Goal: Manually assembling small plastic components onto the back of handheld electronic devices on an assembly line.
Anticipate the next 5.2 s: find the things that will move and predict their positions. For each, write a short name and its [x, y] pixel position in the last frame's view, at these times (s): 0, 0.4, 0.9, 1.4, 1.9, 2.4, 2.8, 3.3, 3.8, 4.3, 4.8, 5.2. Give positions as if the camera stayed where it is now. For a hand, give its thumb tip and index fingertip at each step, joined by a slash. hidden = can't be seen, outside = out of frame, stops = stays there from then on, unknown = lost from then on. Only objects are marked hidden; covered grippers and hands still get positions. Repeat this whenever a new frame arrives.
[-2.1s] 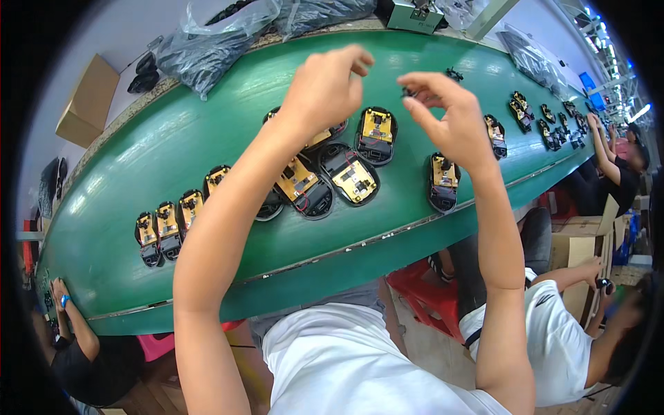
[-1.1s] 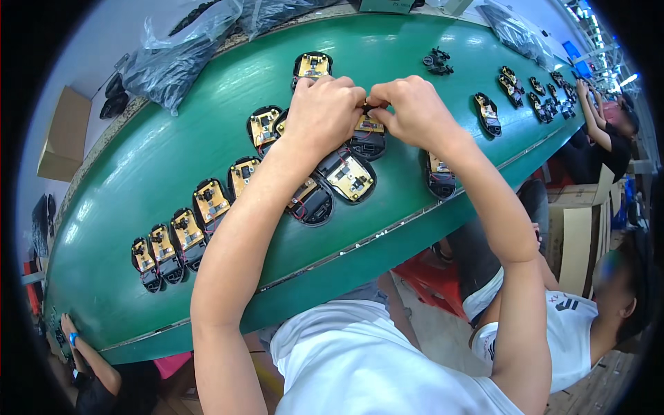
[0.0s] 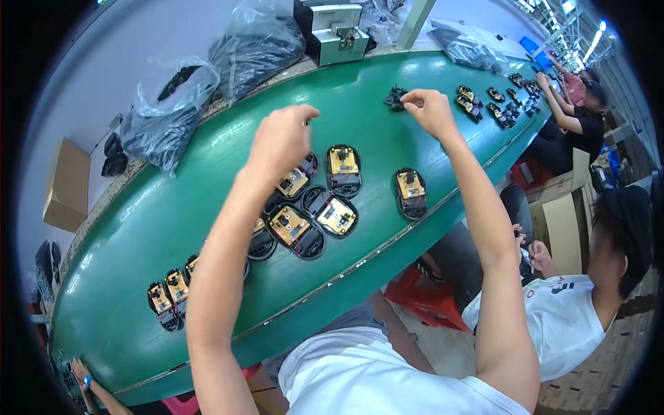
black scroll wheel: hidden [389, 95] [283, 92] [286, 109] [286, 116] [288, 118] [329, 116] stops
black scroll wheel: hidden hidden hidden hidden hidden hidden hidden hidden hidden [397, 122] [396, 148] [398, 175]
open mouse base with yellow circuit board: [297, 176] [297, 176] [297, 176] [297, 176] [297, 176] [297, 176] [297, 176] [324, 162] [301, 183] [188, 175] [171, 217] [171, 217]
open mouse base with yellow circuit board: [331, 212] [331, 212] [331, 212] [331, 212] [331, 212] [331, 212] [331, 212] [331, 212] [331, 212] [331, 212] [331, 212] [381, 192]
open mouse base with orange circuit board: [295, 230] [295, 230] [295, 230] [295, 230] [295, 230] [295, 230] [295, 230] [295, 230] [295, 230] [295, 230] [295, 230] [304, 254]
left hand: [307, 129]/[313, 115] [295, 134]/[300, 124] [297, 83]/[299, 85] [289, 117]/[288, 100] [300, 123]/[297, 116] [299, 125]/[296, 119] [288, 124]/[293, 109] [310, 190]/[318, 166] [303, 213]/[299, 174] [183, 189]/[181, 163] [271, 191]/[273, 168] [385, 210]/[362, 178]
right hand: [406, 105]/[404, 99] [390, 98]/[389, 89] [303, 96]/[304, 80] [303, 113]/[304, 102] [308, 121]/[308, 109] [312, 123]/[312, 114] [359, 92]/[361, 86] [412, 108]/[411, 99] [398, 110]/[394, 103] [397, 127]/[395, 114] [401, 153]/[395, 143] [401, 179]/[397, 166]

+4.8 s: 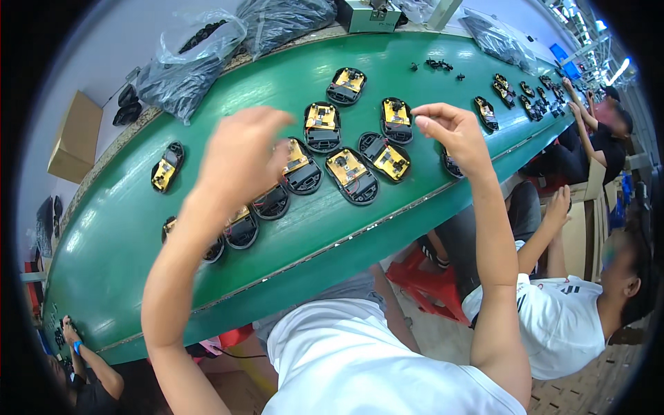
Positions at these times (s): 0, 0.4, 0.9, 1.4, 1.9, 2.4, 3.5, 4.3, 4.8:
black scroll wheel: [414, 115] [412, 143] [378, 172] [399, 156] [371, 166] [376, 163] [396, 149] stops
open mouse base with yellow circuit board: [385, 157] [394, 160] [348, 182] [405, 167] stops
open mouse base with orange circuit board: [352, 175] [332, 206] [314, 236] [351, 193] stops
bunch of black scroll wheels: [439, 64] [439, 64] [439, 64] [439, 64] [439, 64] [439, 64] [454, 68] [361, 76] [247, 126]
left hand: [281, 145]/[286, 121] [395, 181]/[376, 145] [347, 193]/[321, 174] [357, 170]/[333, 162] [367, 169]/[366, 154] [371, 163]/[370, 152] [353, 158]/[357, 122] [324, 85]/[317, 66] [215, 101]/[210, 94]
right hand: [418, 123]/[413, 114] [416, 150]/[413, 137] [383, 175]/[383, 157] [402, 160]/[403, 139] [380, 168]/[383, 152] [383, 167]/[386, 154] [436, 59]/[459, 56] [346, 50]/[333, 63] [242, 142]/[235, 133]

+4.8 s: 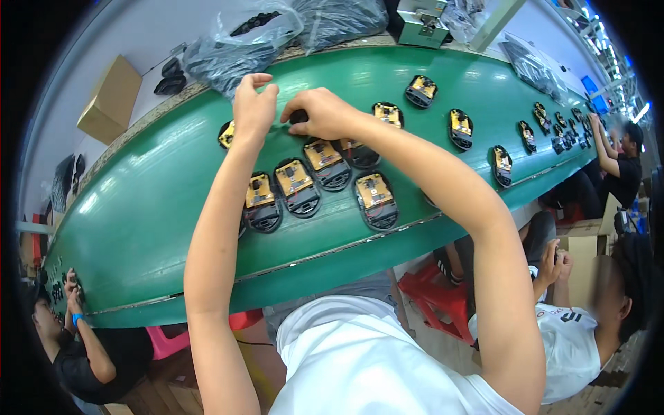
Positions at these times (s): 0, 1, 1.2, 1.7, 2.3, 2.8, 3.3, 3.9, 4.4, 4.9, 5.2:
bunch of black scroll wheels: [298, 116] hidden hidden [340, 104] [340, 104] [340, 104] [340, 104] [340, 104] [340, 104] hidden hidden
black scroll wheel: hidden [403, 74] [419, 86] [413, 112] [412, 121] [412, 129] hidden hidden hidden hidden hidden
open mouse base with orange circuit board: [388, 117] [388, 117] [388, 117] [403, 126] [405, 121] [399, 123] [401, 127] [406, 125] stops
left hand: [272, 87]/[266, 79] [401, 70]/[397, 75] [389, 99]/[384, 84] [394, 129]/[392, 108] [397, 126]/[383, 107] [398, 120]/[381, 103] [400, 123]/[386, 105] [404, 121]/[397, 105] [392, 123]/[393, 108] [390, 114]/[391, 92] [389, 111]/[387, 97]
right hand: [293, 131]/[286, 120] [407, 81]/[403, 64] [420, 92]/[416, 81] [414, 119]/[411, 107] [423, 119]/[422, 114] [414, 135]/[413, 127] [413, 146]/[414, 138] [418, 148]/[417, 141] [420, 139]/[420, 131] [412, 144]/[410, 138] [446, 107]/[436, 103]

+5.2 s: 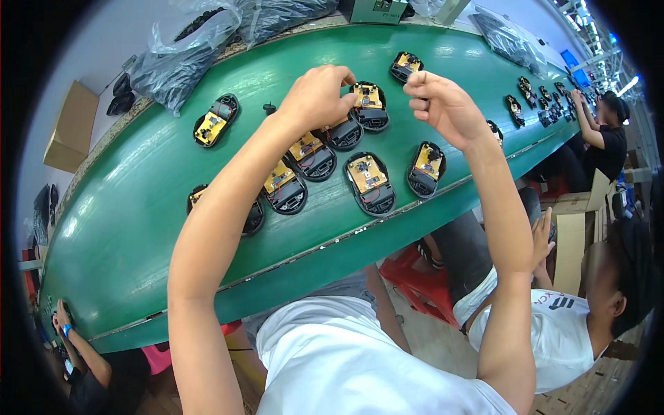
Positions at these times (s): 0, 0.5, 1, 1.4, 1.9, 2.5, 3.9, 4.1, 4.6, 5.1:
black scroll wheel: hidden hidden [393, 94] [408, 95] [428, 88] [426, 95] [412, 90] [408, 89] [401, 91] [408, 93]
open mouse base with orange circuit board: [369, 106] [371, 105] [379, 104] [387, 105] [393, 105] [395, 105] [401, 111] [402, 109] [405, 111] [410, 113]
left hand: [351, 96]/[347, 81] [357, 98]/[352, 84] [366, 96]/[360, 79] [371, 98]/[366, 79] [377, 103]/[374, 82] [390, 104]/[384, 83] [390, 113]/[390, 88] [391, 111]/[391, 88] [394, 100]/[392, 89] [399, 103]/[394, 90]
right hand: [415, 87]/[403, 83] [380, 108]/[380, 99] [377, 105]/[376, 98] [388, 105]/[388, 100] [404, 100]/[401, 83] [405, 102]/[402, 91] [410, 96]/[409, 82] [408, 98]/[409, 79] [407, 97]/[407, 84] [409, 99]/[409, 90]

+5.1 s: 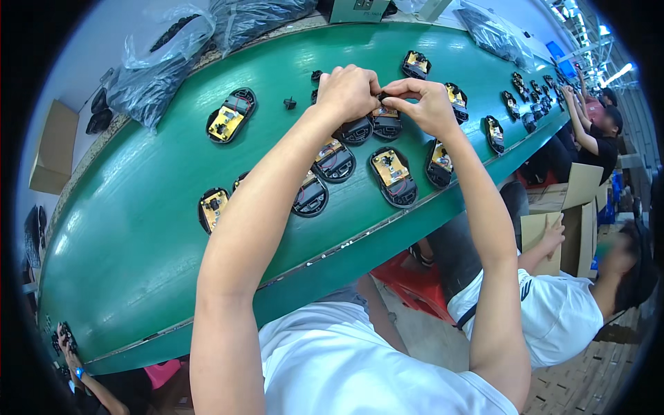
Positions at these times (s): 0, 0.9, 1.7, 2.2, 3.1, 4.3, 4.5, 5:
open mouse base with orange circuit board: [355, 127] [355, 127] [358, 113] [297, 132] [301, 138] [316, 136] [319, 135] [325, 133]
black scroll wheel: hidden hidden [374, 102] [328, 130] [338, 123] [321, 108] [328, 102] [326, 108]
left hand: [376, 105]/[371, 92] [354, 97]/[352, 88] [343, 112]/[346, 94] [299, 119]/[296, 107] [300, 115]/[302, 96] [314, 115]/[309, 105] [318, 115]/[313, 104] [321, 113]/[314, 103]
right hand: [386, 101]/[387, 90] [377, 70]/[373, 65] [378, 112]/[375, 99] [332, 136]/[326, 127] [336, 132]/[336, 118] [324, 117]/[324, 105] [325, 108]/[324, 98] [326, 112]/[328, 102]

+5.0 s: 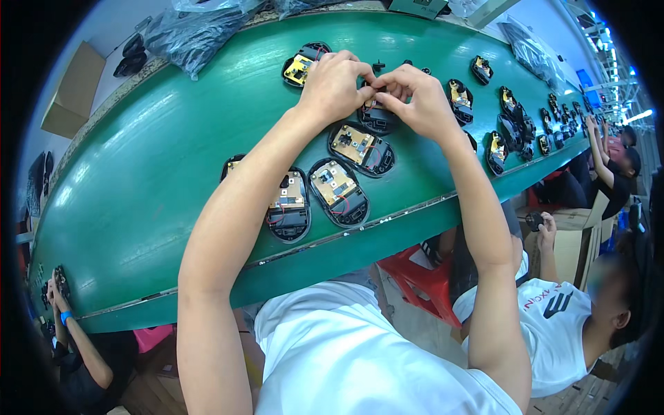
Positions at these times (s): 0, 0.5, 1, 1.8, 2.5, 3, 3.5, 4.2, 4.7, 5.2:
open mouse base with orange circuit board: [470, 142] [470, 142] [470, 142] [470, 142] [470, 142] [470, 142] [470, 142] [407, 148] [412, 151] [422, 149]
open mouse base with orange circuit board: [377, 110] [381, 110] [383, 108] [391, 103] [404, 99] stops
black scroll wheel: [376, 88] [382, 86] [389, 85] [400, 85] stops
black scroll wheel: [426, 71] [426, 71] [426, 71] [427, 94] [427, 116] [452, 161] [520, 159] [491, 163] [494, 166] [473, 153]
open mouse base with orange circuit board: [361, 149] [361, 149] [361, 149] [361, 149] [361, 149] [398, 154] [383, 139] stops
left hand: [371, 91]/[366, 80] [377, 91]/[372, 80] [378, 89]/[372, 79] [386, 85]/[385, 73] [375, 137]/[371, 114] [395, 169]/[395, 125] [443, 184]/[460, 160] [402, 199]/[432, 165] [415, 208]/[440, 162] [412, 205]/[431, 162]
right hand: [379, 91]/[381, 82] [387, 91]/[391, 82] [385, 85]/[385, 79] [428, 70]/[427, 63] [427, 115]/[420, 109] [417, 159]/[418, 141] [502, 157]/[505, 150] [446, 158]/[449, 143] [454, 160]/[454, 146] [442, 152]/[452, 140]

